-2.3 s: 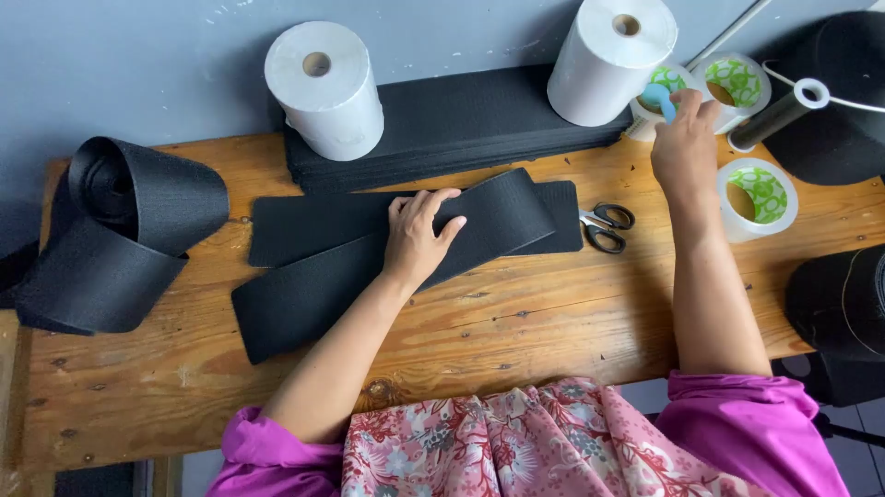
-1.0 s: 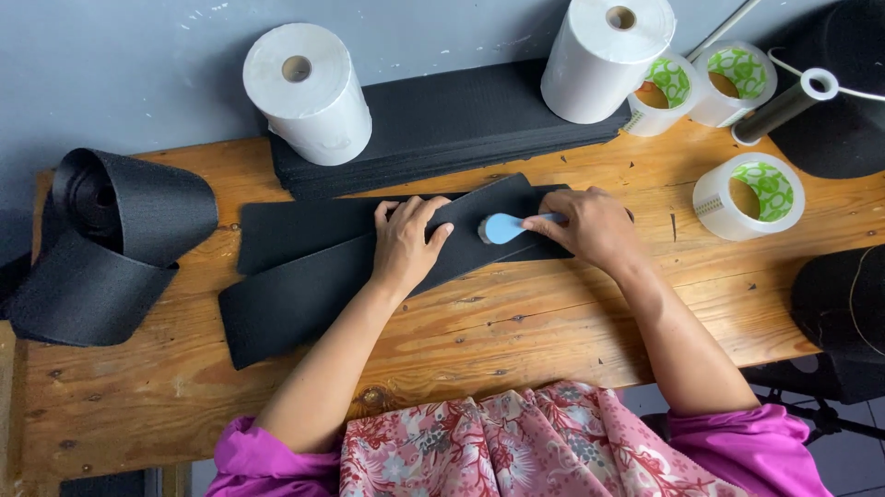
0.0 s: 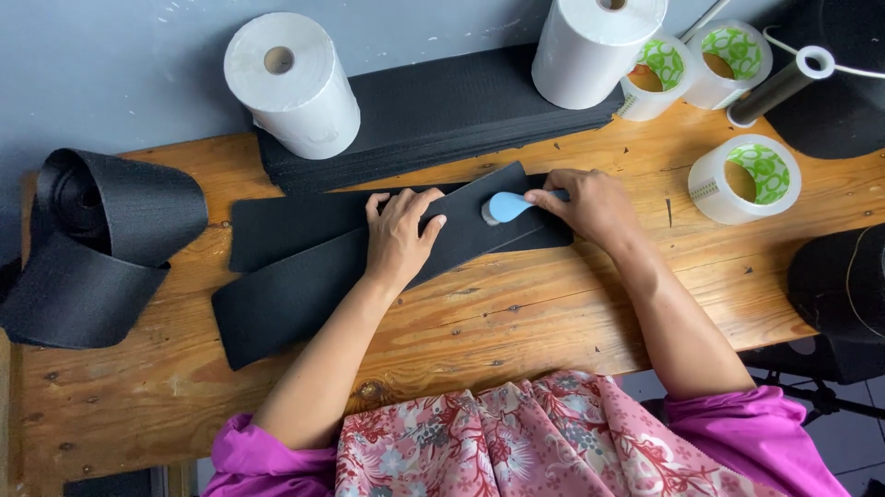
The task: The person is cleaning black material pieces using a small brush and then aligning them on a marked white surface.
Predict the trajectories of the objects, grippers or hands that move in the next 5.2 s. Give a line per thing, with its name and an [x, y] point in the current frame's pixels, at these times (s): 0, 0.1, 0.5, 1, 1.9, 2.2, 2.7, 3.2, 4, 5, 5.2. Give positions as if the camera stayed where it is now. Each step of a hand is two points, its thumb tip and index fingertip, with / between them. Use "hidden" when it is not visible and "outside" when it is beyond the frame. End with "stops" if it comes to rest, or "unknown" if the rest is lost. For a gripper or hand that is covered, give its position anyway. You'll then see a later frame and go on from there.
small blue brush: [516, 204] [541, 173] [511, 178] [507, 180] [508, 179] [514, 180] [509, 198] [538, 154] [512, 229] [495, 204] [516, 190]
black fabric strip: [376, 265] [376, 265] [380, 263] [379, 263] [382, 261] [384, 257] [389, 250] [397, 249] [388, 258] [393, 255] [401, 246]
left hand: [441, 217]/[439, 194] [440, 218]/[438, 195] [443, 218]/[439, 193] [443, 219]/[441, 194] [445, 218]/[443, 194] [449, 216]/[446, 192] [453, 213]/[451, 186] [453, 220]/[454, 191] [450, 217]/[448, 191] [448, 219]/[461, 187] [447, 220]/[447, 186]
right hand: [530, 196]/[549, 196] [561, 171]/[583, 172] [535, 183]/[554, 181] [528, 181]/[547, 183] [528, 181]/[547, 174] [532, 179]/[541, 171] [520, 188]/[539, 181] [551, 163]/[569, 155] [516, 216]/[537, 212] [509, 206]/[521, 194] [527, 192]/[544, 185]

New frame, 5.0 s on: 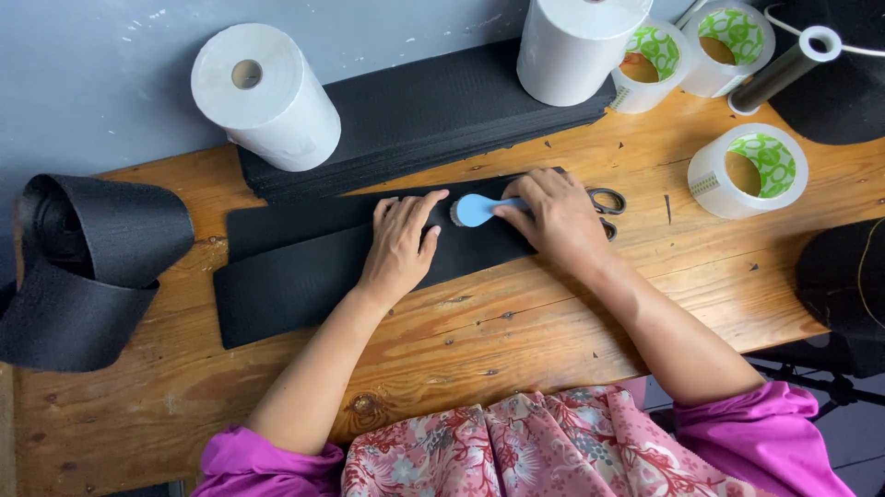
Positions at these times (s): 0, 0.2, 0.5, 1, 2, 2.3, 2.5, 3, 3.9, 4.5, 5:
small blue brush: [483, 208] [505, 192] [533, 165] [543, 157] [536, 191] [550, 195] [546, 224] [515, 194] [503, 164] [512, 199] [530, 224]
black fabric strip: [380, 265] [389, 255] [407, 242] [409, 242] [408, 240] stops
black fabric strip: [354, 213] [354, 213] [425, 186] stops
left hand: [436, 226]/[446, 192] [435, 226]/[432, 191] [418, 219]/[412, 201] [421, 222]/[416, 201] [409, 224]/[406, 204] stops
right hand: [497, 210]/[510, 197] [516, 194]/[534, 186] [548, 170]/[567, 165] [563, 168]/[573, 163] [555, 186]/[571, 186] [564, 170]/[578, 180] [552, 205]/[572, 206] [532, 195]/[544, 188] [522, 184]/[528, 171] [530, 187]/[543, 186] [537, 191]/[555, 198]

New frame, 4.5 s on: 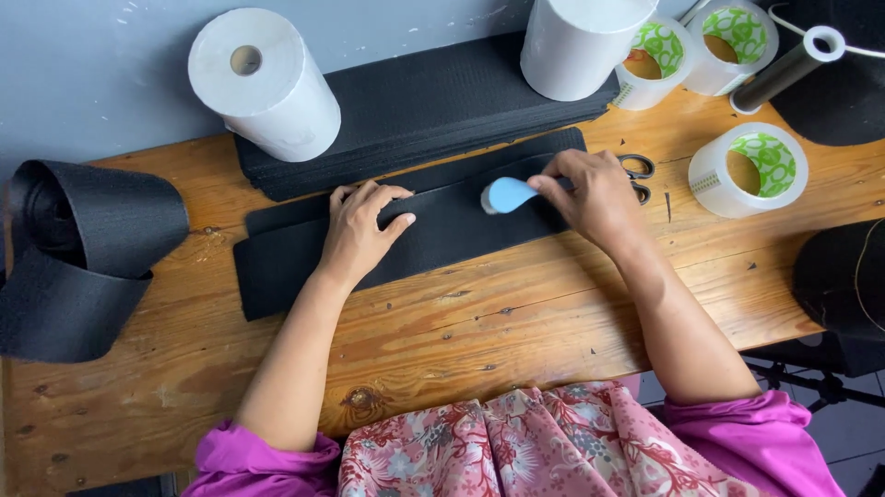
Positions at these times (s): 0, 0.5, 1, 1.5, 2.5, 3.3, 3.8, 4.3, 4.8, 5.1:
small blue brush: [514, 193] [532, 219] [570, 193] [564, 164] [483, 193] [498, 170] [459, 169] [473, 157] [382, 229] [414, 214]
black fabric strip: [401, 236] [402, 233] [405, 235] [404, 233] [412, 236] [416, 240] [425, 234] [440, 233] [432, 227] [432, 229]
left hand: [412, 216]/[408, 195] [411, 216]/[409, 195] [412, 217]/[410, 196] [411, 218]/[410, 196] [418, 215]/[415, 196] [424, 218]/[420, 198] [428, 217]/[415, 176] [316, 240]/[303, 228] [317, 234]/[312, 221] [317, 236]/[312, 220]
right hand: [533, 181]/[545, 181] [540, 185]/[557, 193] [588, 159]/[599, 169] [579, 147]/[601, 149] [494, 199]/[510, 181] [517, 175]/[530, 166] [475, 179]/[488, 170] [492, 167]/[505, 160] [401, 228]/[405, 216] [435, 207]/[440, 199]

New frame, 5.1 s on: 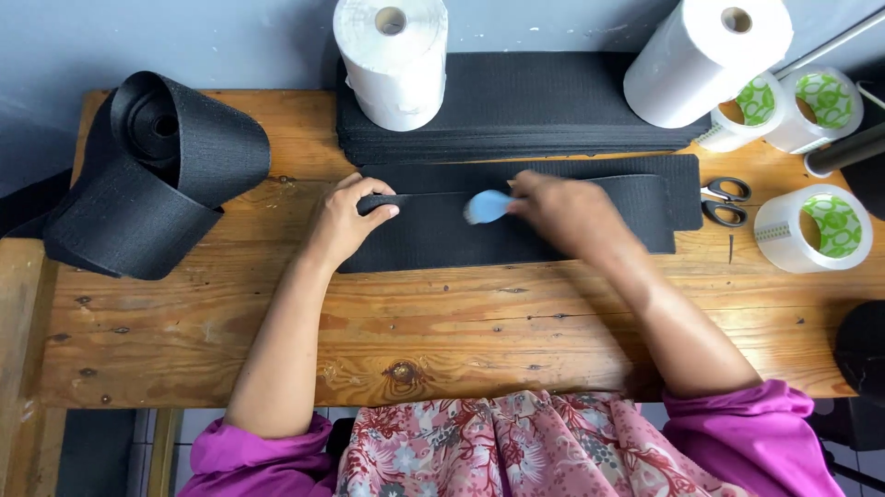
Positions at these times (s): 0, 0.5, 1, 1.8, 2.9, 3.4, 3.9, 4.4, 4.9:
small blue brush: [494, 207] [513, 251] [456, 210] [539, 182] [381, 221] [364, 233] [372, 226] [360, 239] [389, 203]
black fabric strip: [505, 225] [506, 225] [508, 221] [508, 214] [510, 202] stops
left hand: [393, 208]/[391, 193] [394, 206]/[392, 193] [394, 207]/[393, 193] [398, 207]/[394, 193] [365, 199]/[371, 184] stops
right hand: [517, 204]/[522, 198] [530, 242]/[523, 234] [481, 219]/[476, 206] [564, 185]/[570, 184] [405, 230]/[403, 219] [387, 243]/[386, 234] [389, 239]/[386, 227] [378, 246]/[373, 235] [414, 208]/[407, 198]

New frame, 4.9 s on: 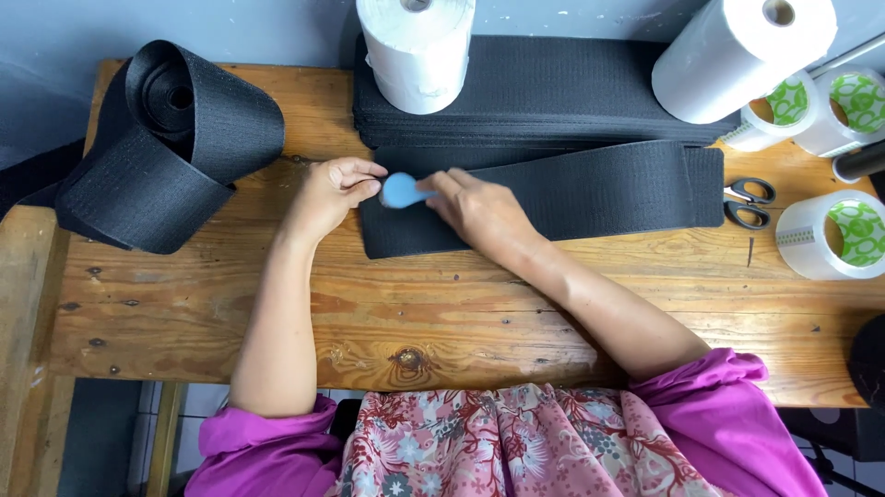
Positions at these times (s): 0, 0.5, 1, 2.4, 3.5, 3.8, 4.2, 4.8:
small blue brush: [407, 192] [398, 185] [389, 220] [355, 260] [435, 187] [472, 177] [458, 202] [488, 209]
left hand: [379, 186]/[387, 171] [379, 184]/[383, 175] [379, 185]/[385, 175] [376, 181]/[385, 174] [374, 218]/[383, 168] [383, 201]/[386, 159] stops
right hand: [432, 198]/[425, 187] [422, 199]/[413, 190] [409, 232]/[406, 219] [374, 264]/[365, 256] [458, 205]/[449, 190] [497, 194]/[489, 180] [479, 215]/[472, 202] [509, 215]/[506, 206]

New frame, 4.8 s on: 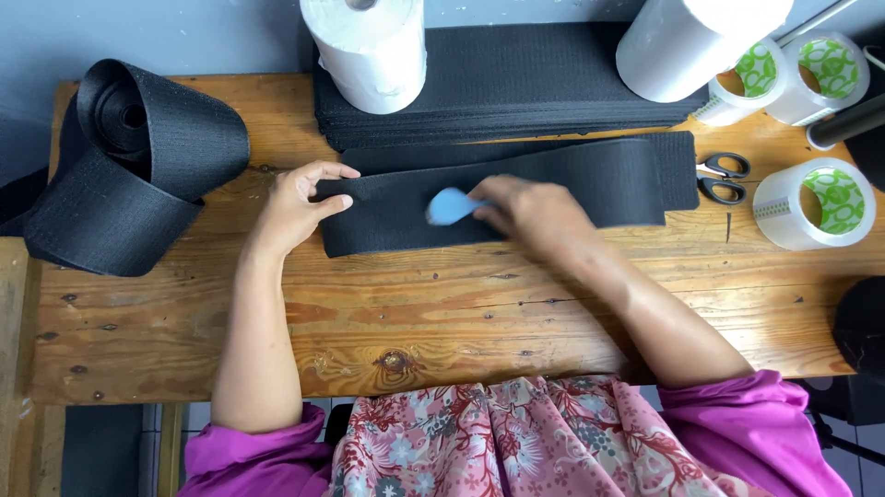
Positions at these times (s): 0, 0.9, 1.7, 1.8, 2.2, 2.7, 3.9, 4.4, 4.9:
small blue brush: [456, 206] [473, 179] [560, 163] [568, 162] [631, 155] [640, 156] [615, 183] [571, 149] [585, 145]
black fabric strip: [491, 202] [465, 202] [446, 205] stops
left hand: [350, 200]/[358, 172] [344, 188]/[355, 161] [441, 206]/[426, 164] [441, 206]/[426, 164] [438, 206]/[423, 165] stops
right hand: [479, 210]/[475, 202] [491, 194]/[492, 183] [580, 175]/[582, 161] [587, 176]/[590, 164] [653, 174]/[653, 159] [659, 173]/[656, 158] [635, 187]/[632, 187] [588, 167]/[589, 151] [607, 164]/[613, 150]

